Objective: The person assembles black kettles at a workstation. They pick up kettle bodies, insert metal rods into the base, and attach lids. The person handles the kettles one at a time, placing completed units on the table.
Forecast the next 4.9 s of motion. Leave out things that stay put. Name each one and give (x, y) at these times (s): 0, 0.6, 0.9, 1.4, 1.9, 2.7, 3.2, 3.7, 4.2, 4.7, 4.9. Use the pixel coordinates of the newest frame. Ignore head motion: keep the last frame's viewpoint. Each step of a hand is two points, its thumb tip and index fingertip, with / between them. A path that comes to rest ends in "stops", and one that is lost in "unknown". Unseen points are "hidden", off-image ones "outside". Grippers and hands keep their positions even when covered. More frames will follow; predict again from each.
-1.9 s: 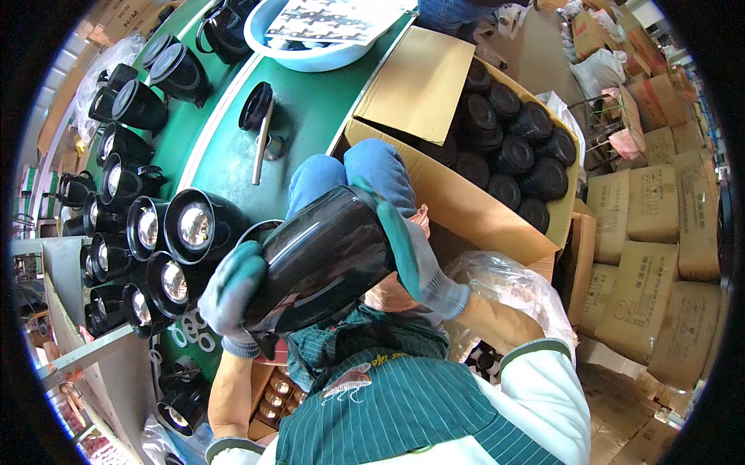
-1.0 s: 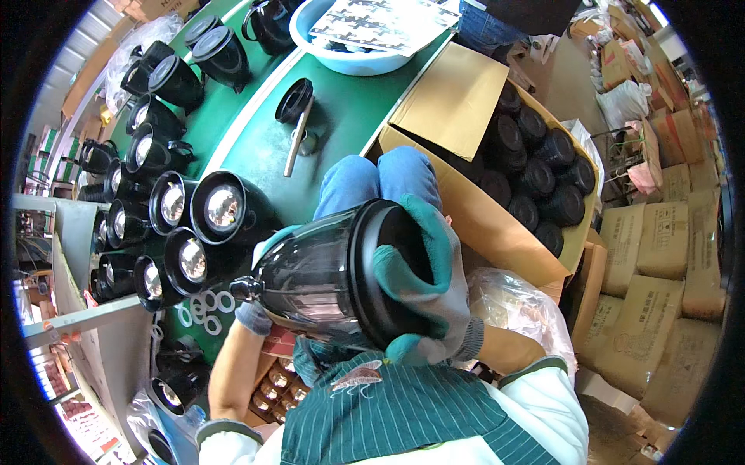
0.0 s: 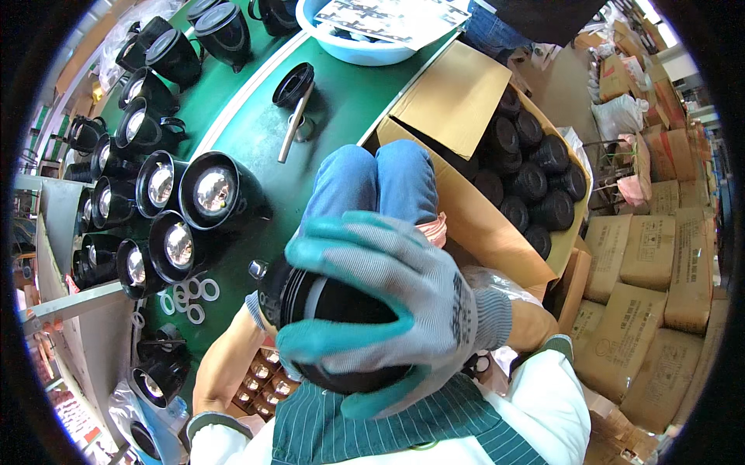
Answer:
black kettle: (332, 314) (325, 255) (312, 249) (306, 238) (323, 246) (321, 241) (329, 250) (341, 239) (382, 238) (376, 234) (381, 240)
left hand: (314, 252)/(320, 224) (262, 249)/(248, 211) (269, 239)/(267, 214) (254, 235)/(243, 201) (275, 242)/(273, 212) (273, 241)/(276, 217) (262, 241)/(262, 218) (306, 253)/(271, 154) (322, 300)/(324, 224) (251, 268)/(287, 223) (305, 234)/(332, 206)
right hand: (367, 410)/(299, 352) (404, 219)/(384, 179) (408, 319)/(397, 191) (387, 249)/(388, 183) (381, 225)/(380, 187) (399, 281)/(408, 177) (416, 231)/(397, 168) (429, 217)/(405, 193) (443, 193)/(407, 179) (506, 208)/(470, 162) (404, 295)/(415, 224)

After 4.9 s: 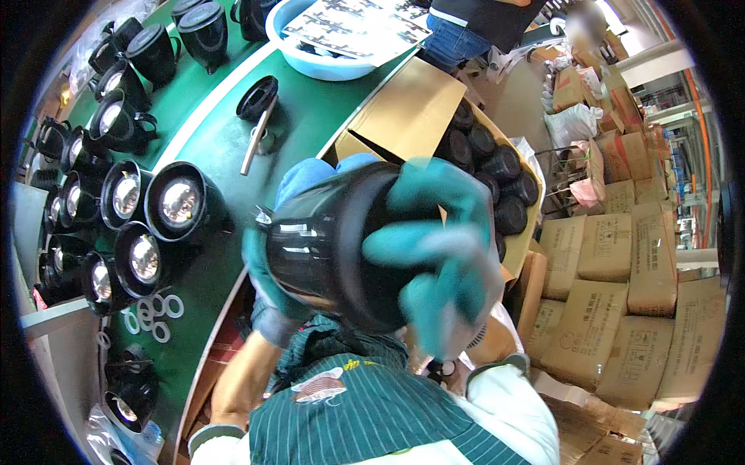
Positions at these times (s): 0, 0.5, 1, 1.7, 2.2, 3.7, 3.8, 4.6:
black kettle: (343, 246) (332, 234) (327, 258) (306, 270) (307, 330) (310, 251) (304, 250) (301, 258)
left hand: (268, 246)/(292, 218) (264, 240)/(307, 222) (286, 262)/(286, 230) (227, 297)/(229, 267) (272, 274)/(289, 249) (219, 232)/(246, 217) (213, 236)/(236, 217) (220, 262)/(206, 210)
right hand: (373, 291)/(380, 225) (374, 207)/(381, 141) (335, 366)/(346, 174) (354, 350)/(383, 195) (329, 432)/(248, 382) (331, 339)/(316, 218) (334, 332)/(326, 205) (381, 205)/(366, 189)

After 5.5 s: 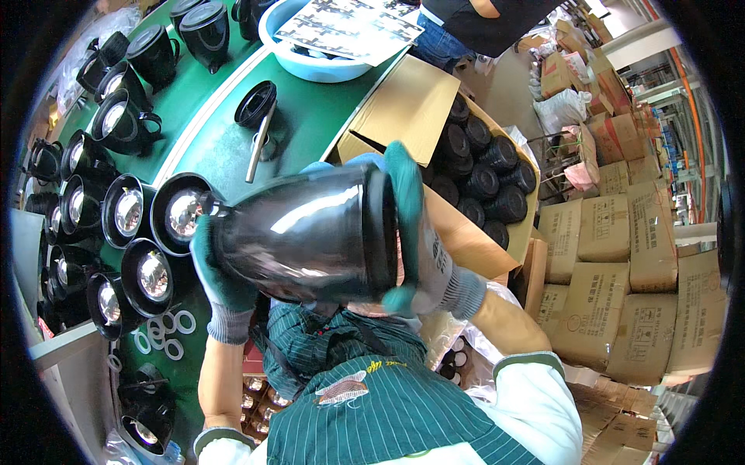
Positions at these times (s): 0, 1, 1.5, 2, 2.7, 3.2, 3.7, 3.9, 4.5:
black kettle: (305, 235) (307, 224) (389, 266) (381, 255) (334, 250) (317, 247) (312, 160) (284, 146) (192, 70)
left hand: (223, 239)/(214, 215) (190, 239)/(186, 205) (425, 302)/(373, 217) (401, 314)/(336, 156) (237, 227)/(255, 199) (246, 273)/(212, 174) (287, 204)/(222, 59) (262, 155)/(207, 53) (207, 40)/(192, 6)
right hand: (389, 303)/(393, 168) (385, 275)/(397, 205) (418, 231)/(383, 204) (428, 204)/(385, 197) (451, 306)/(436, 188) (414, 215)/(381, 163) (386, 112)/(358, 103) (378, 93)/(332, 85) (344, 110)/(320, 112)

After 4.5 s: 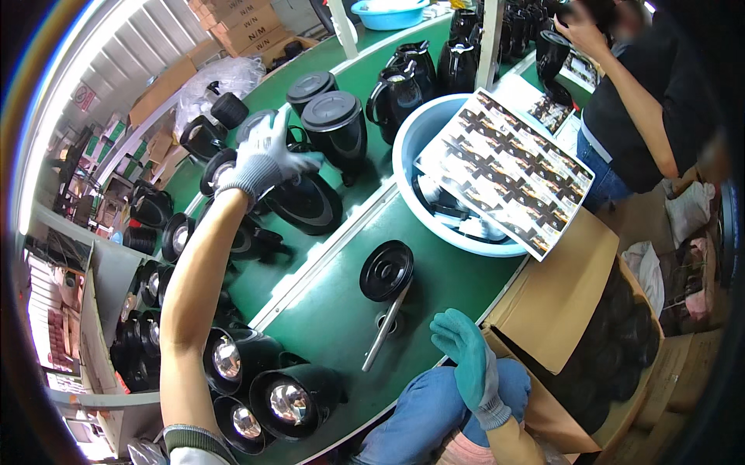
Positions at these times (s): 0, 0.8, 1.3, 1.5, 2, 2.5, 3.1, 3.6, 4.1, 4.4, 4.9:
black kettle: (303, 198) (314, 185) stops
black kettle: (336, 131) (329, 88) (452, 455) (435, 457) outside outside stops
metal T-handle socket wrench: (387, 324) (387, 324) (384, 305) (383, 299) outside (437, 464) outside outside outside outside outside
left hand: (317, 164)/(292, 108) (326, 129)/(305, 28) (443, 369)/(424, 330) (383, 321)/(363, 300) outside/(432, 457) outside outside/(416, 438) (481, 429)/(477, 413) (516, 444)/(525, 421) outside/(424, 449) outside
right hand: (480, 344)/(454, 313) (471, 389)/(497, 326) outside/(505, 451) outside outside/(508, 456) (433, 418)/(431, 392) (516, 454)/outside outside outside outside (444, 455)/(449, 442)

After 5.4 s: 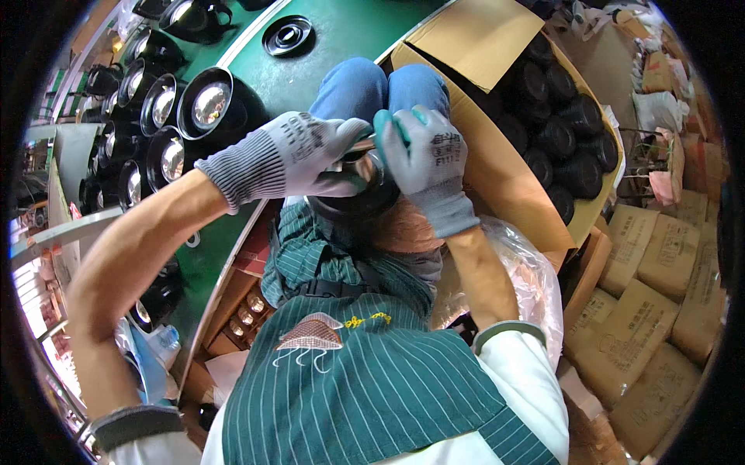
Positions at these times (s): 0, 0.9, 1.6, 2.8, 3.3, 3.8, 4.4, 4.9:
black kettle: (353, 195) (406, 41) outside outside stops
black kettle: outside outside hidden outside hidden outside (311, 89) (291, 101)
metal T-handle socket wrench: (361, 153) (293, 51) stops
left hand: (344, 183)/(358, 128) (311, 113)/(311, 46) outside outside unknown
right hand: (381, 126)/(399, 120) (493, 28)/(441, 13) (392, 16)/(350, 32) (403, 24)/(359, 31) (385, 19)/(356, 28) outside (330, 199)/(389, 23) (413, 143)/(413, 60)

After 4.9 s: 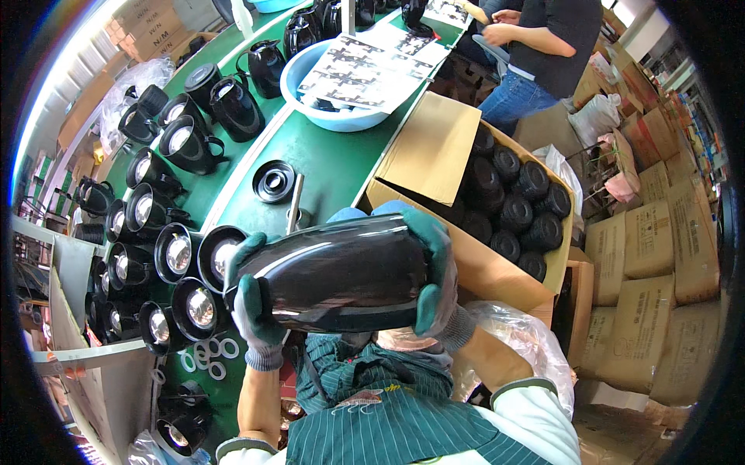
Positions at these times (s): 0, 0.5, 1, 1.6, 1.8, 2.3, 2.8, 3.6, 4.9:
black kettle: (335, 277) (346, 253) (261, 75) (266, 118) (265, 123) (260, 123) (248, 95) (266, 96) hidden
black kettle: (204, 85) (204, 85) (204, 85) (204, 85) (204, 85) (209, 59) (153, 81) (378, 298) (387, 306)
metal T-handle socket wrench: (296, 207) (296, 207) (296, 207) (296, 207) (296, 207) (296, 207) (296, 207) (296, 210) (377, 281)
left hand: (245, 280)/(256, 242) (315, 276)/(300, 216) (253, 61)/(248, 46) (272, 108)/(267, 87) (247, 75)/(244, 54) (224, 59)/(200, 39) (139, 96)/(116, 64) (309, 205)/(287, 181) (376, 297)/(359, 263)
right hand: (424, 294)/(407, 225) (398, 260)/(405, 227) (329, 164)/(311, 164) (289, 131)/(270, 137) (285, 128)/(272, 131) (287, 124)/(278, 134) (271, 97)/(263, 113) (401, 338)/(398, 268) (390, 241)/(371, 242)

